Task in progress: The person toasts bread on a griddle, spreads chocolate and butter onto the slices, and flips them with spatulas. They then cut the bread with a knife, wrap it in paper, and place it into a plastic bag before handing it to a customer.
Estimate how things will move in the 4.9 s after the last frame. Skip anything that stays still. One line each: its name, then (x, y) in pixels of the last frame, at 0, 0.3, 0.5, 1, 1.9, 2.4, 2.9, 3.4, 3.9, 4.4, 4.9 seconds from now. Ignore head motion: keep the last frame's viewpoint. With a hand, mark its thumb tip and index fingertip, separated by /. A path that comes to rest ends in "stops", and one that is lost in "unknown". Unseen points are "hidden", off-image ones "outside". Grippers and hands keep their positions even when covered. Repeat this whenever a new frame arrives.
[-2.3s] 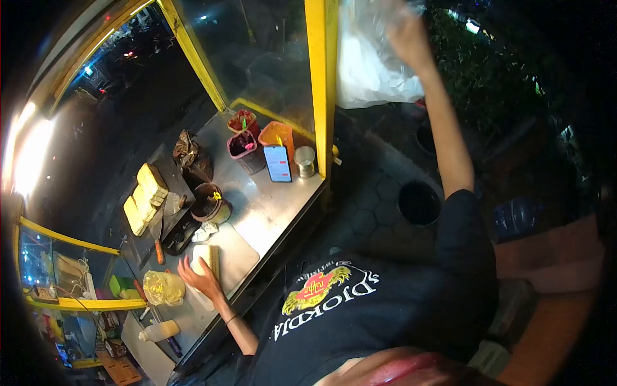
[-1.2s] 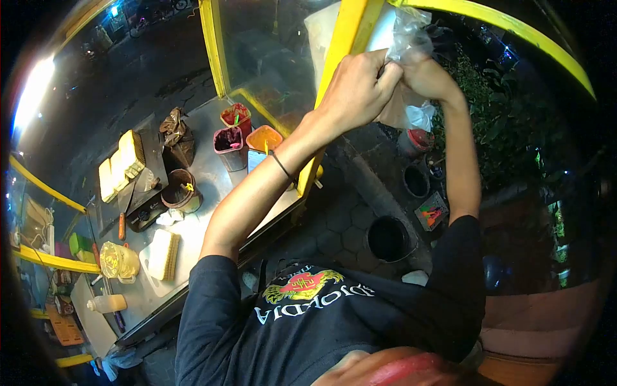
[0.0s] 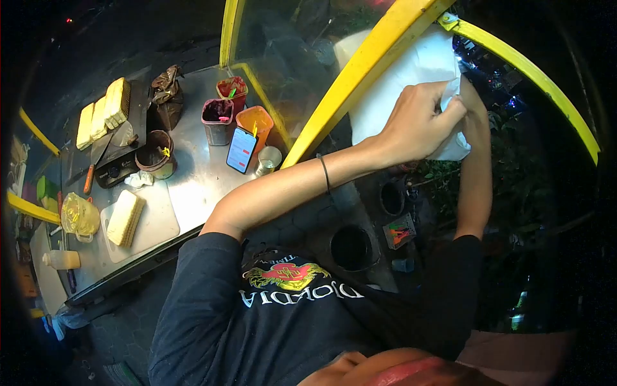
sliced ridged bread loaf: (124, 218) (124, 218) (124, 218) (124, 218) (119, 210) (112, 211) stops
metal spatula with orange wooden handle: (94, 164) (94, 164) (94, 164) (94, 164) (94, 164) (91, 162) (87, 131) (91, 130) (93, 131) (90, 124) (89, 120)
metal spatula with dark brown handle: (125, 136) (125, 136) (125, 136) (125, 136) (111, 143) (121, 132) (102, 117) (119, 120) (116, 115) (122, 115) (108, 101)
toasted bread loaf with browned ridges: (117, 101) (117, 101) (117, 101) (117, 101) (117, 101) (117, 101) (106, 108) (109, 114) (101, 114) (88, 119) (67, 116)
white plastic bag: (410, 92) (418, 94) (415, 87) (420, 86) (364, 119) stops
left hand: (460, 98)/(450, 113) (463, 93)/(454, 110) (464, 98)/(455, 115) (448, 122)/(434, 141) (122, 207)/(107, 189) (82, 175)/(92, 178) (82, 144)/(83, 153) (82, 148)/(85, 155) (84, 144)/(87, 153) (81, 135)/(83, 143) (82, 133)/(84, 144)
right hand: (436, 69)/(426, 61) (446, 80)/(439, 48) (422, 67)/(413, 63) (423, 37)/(406, 35) (131, 140)/(139, 127) (138, 119)/(139, 119) (109, 135)/(107, 123) (125, 107)/(127, 109) (122, 107)/(125, 108) (132, 103)/(134, 107) (110, 107)/(114, 100)

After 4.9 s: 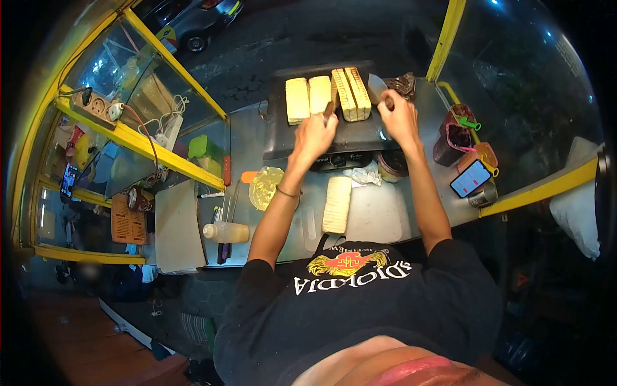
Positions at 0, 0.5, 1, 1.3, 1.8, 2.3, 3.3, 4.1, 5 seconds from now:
metal spatula with orange wooden handle: (333, 100) (286, 99) (280, 119) (266, 135) (267, 102) (251, 127) (261, 130) (305, 156) (314, 153)
metal spatula with dark brown handle: (382, 94) (381, 91) (340, 109) (362, 128) (335, 94) (362, 117) (363, 122) (359, 135) (357, 133)
pale buttered bread piece: (320, 95) (320, 95) (320, 95) (324, 114) (314, 87) (317, 110) (323, 106) stops
pale buttered bread piece: (297, 100) (297, 100) (297, 100) (300, 113) (298, 106) stops
left hand: (334, 114)/(326, 125) (282, 111)/(287, 122) (281, 131)/(280, 142) (256, 145)/(261, 157) (264, 112)/(271, 118) (245, 140)/(251, 148) (258, 147)/(262, 154) (305, 171)/(316, 174) (339, 201)/(329, 183)
right hand: (380, 101)/(382, 93) (384, 105)/(385, 97) (340, 124)/(343, 118) (372, 132)/(371, 129) (339, 92)/(335, 89) (386, 110)/(381, 108) (374, 127)/(373, 122) (381, 142)/(380, 134) (423, 158)/(428, 164)

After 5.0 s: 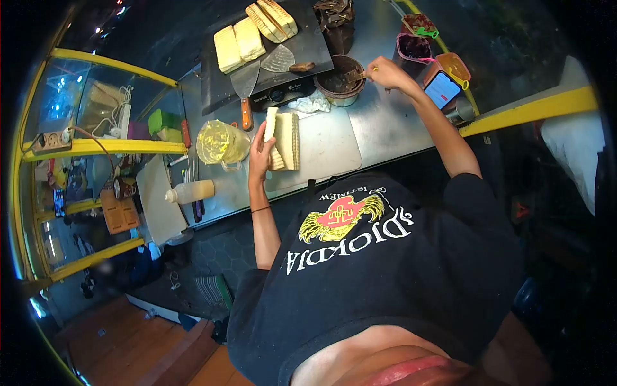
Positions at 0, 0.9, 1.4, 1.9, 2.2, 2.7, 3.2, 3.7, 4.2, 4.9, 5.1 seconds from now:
yellow-handled chocolate spreader: (359, 75) (351, 84) (352, 83) (330, 112) (291, 129) (278, 163) (277, 166) (278, 165) (281, 148) (281, 154) (279, 172)
left hand: (277, 137)/(268, 121) (350, 101)/(327, 83) (330, 112)/(314, 94) (279, 135)/(268, 123) (243, 141)/(254, 132) (247, 138)/(255, 127) (247, 138)/(256, 126) (248, 140)/(257, 129) (245, 142)/(256, 132) (246, 144)/(257, 136) (249, 141)/(261, 134)
right hand: (366, 75)/(374, 81) (354, 80)/(362, 87) (371, 80)/(373, 89) (359, 114)/(359, 124) (312, 126)/(313, 127) (302, 160)/(305, 160) (296, 160)/(294, 160) (300, 160)/(302, 159) (302, 155)/(298, 152) (303, 161)/(299, 158) (301, 175)/(297, 172)

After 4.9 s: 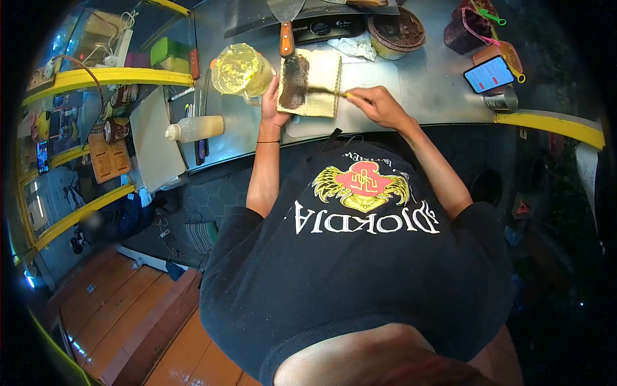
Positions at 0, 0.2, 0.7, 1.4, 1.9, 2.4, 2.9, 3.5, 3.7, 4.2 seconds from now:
yellow-handled chocolate spreader: (327, 91) (318, 111) (324, 110) (352, 60) (326, 90) (346, 52) (431, 44) (413, 38) (411, 37) (368, 71)
left hand: (276, 75)/(291, 68) (280, 73)/(295, 67) (282, 73)/(292, 60) (305, 61)/(303, 41) (280, 62)/(293, 53) unknown
right hand: (349, 104)/(344, 100) (344, 120)/(338, 115) (347, 113)/(343, 111) (369, 71)/(357, 74) (348, 95)/(343, 89) (364, 63)/(354, 67) (446, 55)/(443, 62) (427, 39)/(427, 50) (428, 45)/(427, 55) (395, 73)/(395, 86)

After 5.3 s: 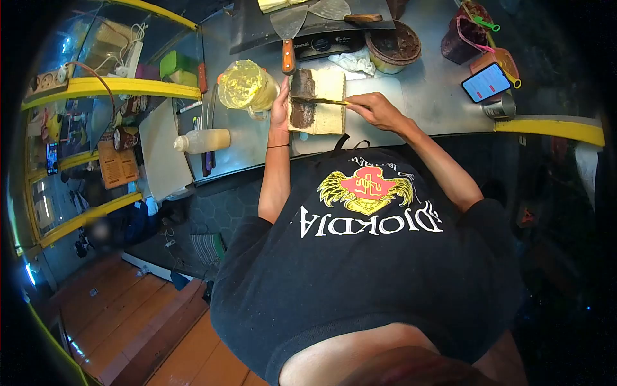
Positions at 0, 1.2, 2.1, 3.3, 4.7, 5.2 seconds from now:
sliced ridged bread loaf: (317, 101) (318, 103) (319, 100) (317, 99) (318, 98) (331, 99)
yellow-handled chocolate spreader: (327, 101) (334, 132) (358, 106) (410, 46) (424, 56) (400, 52)
left hand: (286, 85)/(289, 72) (288, 94)/(302, 88) (290, 88)/(301, 77) (286, 83)/(299, 75) (286, 84)/(303, 79) (322, 87)/(312, 77)
right hand: (350, 105)/(346, 99) (363, 136)/(354, 130) (377, 113)/(371, 118) (415, 45)/(422, 55) (440, 61)/(435, 73) (357, 91)/(354, 92)

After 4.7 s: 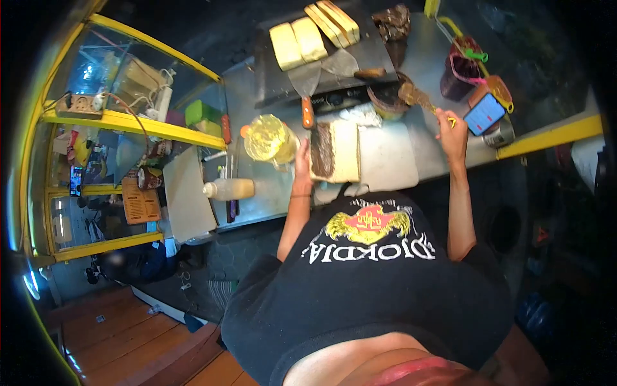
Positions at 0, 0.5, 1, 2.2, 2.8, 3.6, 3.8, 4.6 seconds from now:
sliced ridged bread loaf: (335, 151) (346, 150) (354, 146) stops
metal spatula with orange wooden handle: (306, 95) (306, 95) (306, 95) (263, 55) (243, 85) (234, 82) (251, 77) (286, 45)
metal spatula with dark brown handle: (350, 69) (350, 69) (350, 69) (313, 41) (358, 57) (331, 21) (339, 42) (375, 39)
pale buttered bread piece: (309, 40) (309, 40) (309, 40) (297, 29) (276, 27) stops
pale buttered bread piece: (286, 45) (286, 45) (286, 45) (286, 45) (265, 65) (265, 41) stops
yellow-handled chocolate spreader: (424, 102) (403, 101) stops
left hand: (306, 138)/(320, 133) (338, 140)/(328, 130) (336, 137)/(342, 129) (262, 66)/(259, 75) (231, 95)/(238, 107) (226, 96)/(236, 104) (246, 91)/(249, 101) (277, 54)/(282, 68)
right hand: (438, 105)/(435, 116) (369, 142)/(366, 143) (357, 155)/(359, 140) (312, 28)/(313, 34) (370, 45)/(367, 49) (350, 24)/(340, 19) (352, 45)/(346, 37) (386, 40)/(382, 38)

